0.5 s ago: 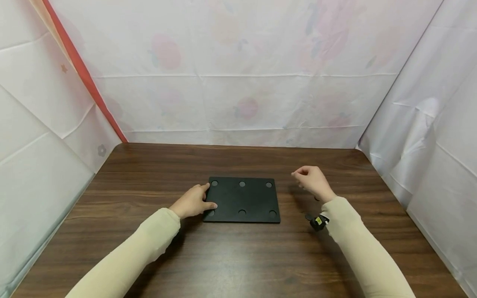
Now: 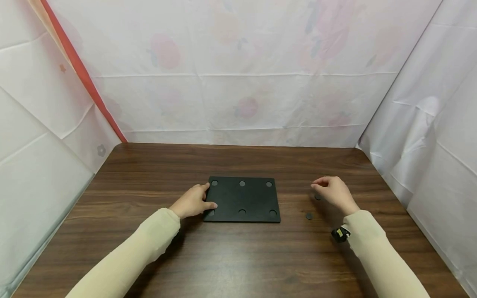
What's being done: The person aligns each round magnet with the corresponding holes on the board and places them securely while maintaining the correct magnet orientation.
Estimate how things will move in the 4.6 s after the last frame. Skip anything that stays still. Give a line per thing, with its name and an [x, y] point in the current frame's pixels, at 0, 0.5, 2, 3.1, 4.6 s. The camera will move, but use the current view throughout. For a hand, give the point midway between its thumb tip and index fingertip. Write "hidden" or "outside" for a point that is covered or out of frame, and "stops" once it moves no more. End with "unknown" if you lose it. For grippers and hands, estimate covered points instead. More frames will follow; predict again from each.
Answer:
round gray magnet: [317, 197] [318, 197] [315, 197] [263, 187] [242, 213]
right hand: [306, 185] [313, 196] [311, 197] [260, 188] [238, 212]

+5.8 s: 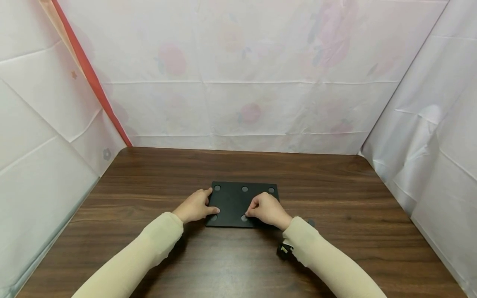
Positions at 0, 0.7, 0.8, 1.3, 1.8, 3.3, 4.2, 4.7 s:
round gray magnet: [312, 223] [312, 223] [312, 223] [312, 223] [312, 223] [305, 217] [281, 207] [276, 216]
right hand: [242, 216] [288, 203] [293, 207] [303, 223] [306, 226] [304, 217] [278, 206] [274, 216]

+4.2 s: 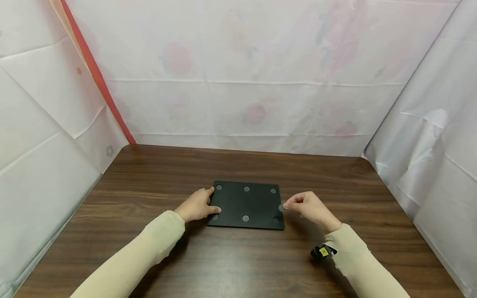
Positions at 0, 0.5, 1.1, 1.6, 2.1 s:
round gray magnet: [282, 208] [277, 216] [277, 219] [277, 220] hidden
right hand: [280, 207] [275, 216] [274, 220] [273, 221] unknown

